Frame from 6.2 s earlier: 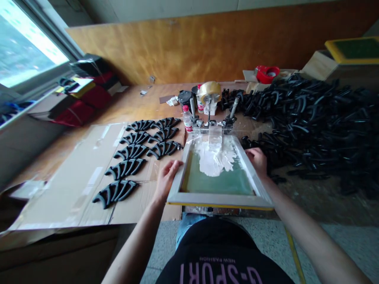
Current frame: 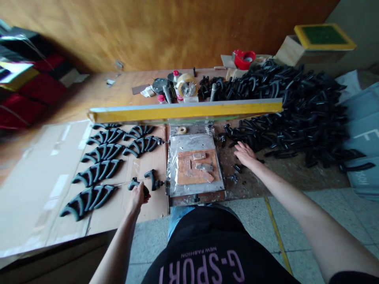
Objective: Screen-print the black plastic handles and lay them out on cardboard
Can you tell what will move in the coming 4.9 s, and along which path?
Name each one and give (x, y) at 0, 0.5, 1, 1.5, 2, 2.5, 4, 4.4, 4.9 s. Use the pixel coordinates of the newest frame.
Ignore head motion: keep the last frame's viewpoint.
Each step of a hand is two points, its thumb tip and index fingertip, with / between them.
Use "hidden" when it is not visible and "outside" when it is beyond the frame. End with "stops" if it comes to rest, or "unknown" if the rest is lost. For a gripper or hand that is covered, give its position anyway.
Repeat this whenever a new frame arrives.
screen-printing frame with yellow edge: (188, 113) (188, 113) (194, 162) (194, 162) (195, 162) (201, 115) (197, 161) stops
ink-covered squeegee: hidden hidden (194, 135) (199, 167) (193, 139) hidden (193, 132) (195, 166) (195, 167)
black plastic handle: hidden (195, 165) hidden hidden hidden (196, 162) (131, 191) stops
left hand: (145, 181)/(148, 188) (132, 137)/(148, 139) (164, 169)/(165, 163) (170, 171)/(170, 167) (167, 169)/(165, 163) (145, 137)/(157, 134) (158, 171)/(163, 165) (170, 177)/(168, 170) (170, 177)/(167, 170)
right hand: (236, 154)/(232, 156) (201, 163)/(196, 162) (218, 139)/(215, 134) (202, 168)/(199, 172) (192, 144)/(187, 133) (203, 162)/(206, 160) (219, 136)/(217, 133) (200, 163)/(196, 165) (198, 168)/(194, 168)

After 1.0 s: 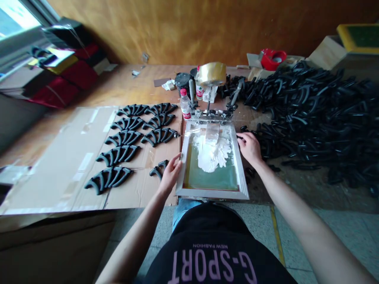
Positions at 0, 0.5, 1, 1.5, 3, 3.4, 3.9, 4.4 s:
screen-printing frame with yellow edge: (211, 158) (210, 158) (211, 158) (228, 113) (213, 158) (210, 158) (210, 158) (230, 115)
ink-covered squeegee: (212, 132) (213, 164) (211, 136) hidden (212, 129) (210, 162) (211, 163) hidden
black plastic handle: hidden hidden hidden (213, 159) (153, 175) stops
left hand: (182, 161)/(182, 155) (185, 164)/(184, 160) (184, 161)/(181, 155) (172, 127)/(182, 126) (177, 162)/(180, 157) (184, 169)/(182, 162) (185, 169)/(182, 162) (158, 113)/(172, 112)
right hand: (237, 139)/(234, 133) (216, 166)/(213, 169) (211, 140)/(206, 129) (217, 160)/(220, 159) (238, 136)/(236, 133) (215, 161)/(211, 162) (213, 165)/(209, 164) unknown

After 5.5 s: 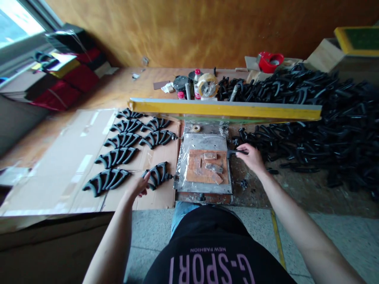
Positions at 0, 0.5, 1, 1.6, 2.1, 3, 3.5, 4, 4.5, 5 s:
screen-printing frame with yellow edge: (220, 113) (214, 146) (207, 160) (207, 160) (221, 127) (224, 117) stops
ink-covered squeegee: hidden (206, 119) (204, 150) (208, 164) (211, 106) stops
black plastic handle: (165, 170) (165, 170) (165, 170) (165, 170) (163, 169) (160, 169) (166, 155) stops
black plastic handle: (159, 173) (159, 173) (159, 173) (159, 173) (156, 174) (153, 175) (160, 156) stops
black plastic handle: (153, 177) (153, 177) (153, 177) (153, 177) (150, 178) (147, 179) (152, 157) stops
black plastic handle: (149, 184) (139, 184) (139, 184) (139, 184) (139, 184) (139, 185) (145, 159) stops
black plastic handle: (238, 151) hidden hidden hidden (211, 163) (136, 195) (140, 163) stops
left hand: (155, 164)/(155, 176) (155, 137)/(174, 140) (182, 171)/(180, 165) (181, 170)/(180, 165) (149, 119)/(169, 121) (142, 191)/(150, 199) (147, 165)/(148, 171) (145, 170)/(147, 176) (155, 180)/(156, 184) (158, 131)/(162, 136)

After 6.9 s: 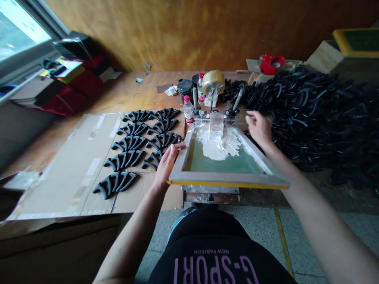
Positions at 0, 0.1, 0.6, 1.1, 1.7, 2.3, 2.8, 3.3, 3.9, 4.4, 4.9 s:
screen-printing frame with yellow edge: (220, 155) (224, 142) (231, 121) (231, 121) (217, 163) (214, 162) (214, 163) (231, 116) (231, 116) (231, 116) (218, 162)
ink-covered squeegee: (216, 125) (216, 125) (216, 125) (216, 125) (216, 125) (215, 169) (212, 147) hidden hidden hidden (216, 131)
black plastic handle: hidden hidden (194, 174) (183, 177) (164, 183) stops
black plastic handle: hidden hidden hidden (251, 154) hidden hidden hidden (216, 163) (155, 190) (156, 186) (156, 186)
black plastic handle: hidden hidden hidden hidden hidden hidden hidden hidden (277, 170) (229, 164) hidden
left hand: (176, 146)/(185, 146) (172, 135)/(184, 136) (202, 173)/(207, 178) unknown
right hand: (241, 122)/(242, 117) (243, 127)/(244, 127) (212, 171)/(209, 172) (253, 158)/(245, 154) (242, 147)/(242, 144) (222, 169)/(218, 172) (215, 152)/(211, 142) (225, 161)/(227, 160) (281, 168)/(272, 163) (234, 166)/(228, 160) (240, 154)/(237, 155)

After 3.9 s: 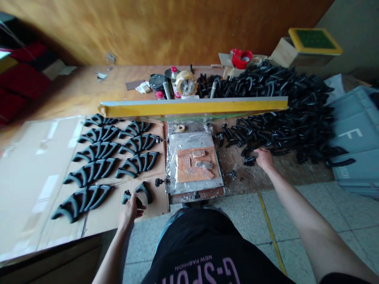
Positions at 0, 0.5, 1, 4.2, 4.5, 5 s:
screen-printing frame with yellow edge: (194, 109) (194, 109) (195, 160) (197, 157) (194, 159) (194, 159)
ink-covered squeegee: hidden hidden (191, 127) (191, 127) (190, 141) (193, 163)
black plastic handle: (133, 200) (119, 201) stops
black plastic handle: (252, 159) (206, 162) hidden (117, 204) stops
left hand: (137, 192)/(142, 199) (144, 152)/(149, 157) (150, 161)/(163, 159) (150, 161)/(161, 157) (170, 174)/(167, 168) (169, 174)/(168, 169)
right hand: (257, 155)/(249, 152) (215, 161)/(209, 155) (220, 148)/(217, 149) unknown

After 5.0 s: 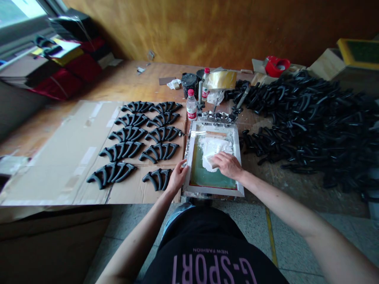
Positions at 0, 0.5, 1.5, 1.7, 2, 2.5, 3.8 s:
screen-printing frame with yellow edge: (213, 158) (221, 156) (242, 111) (242, 111) (242, 111) (221, 157) (220, 157)
ink-covered squeegee: (214, 161) (220, 128) stops
black plastic handle: hidden hidden (145, 191) (147, 182) (150, 189) stops
black plastic handle: hidden hidden hidden (266, 157) (221, 162) hidden hidden
left hand: (188, 167)/(187, 162) (181, 150)/(188, 151) (149, 184)/(153, 191) (156, 180)/(153, 191) (168, 151)/(170, 156) (181, 154)/(188, 151) (182, 154)/(188, 152)
right hand: (219, 164)/(215, 164) (234, 126)/(234, 118) (258, 159)/(260, 162) (261, 160)/(266, 160) (227, 161)/(222, 158) unknown

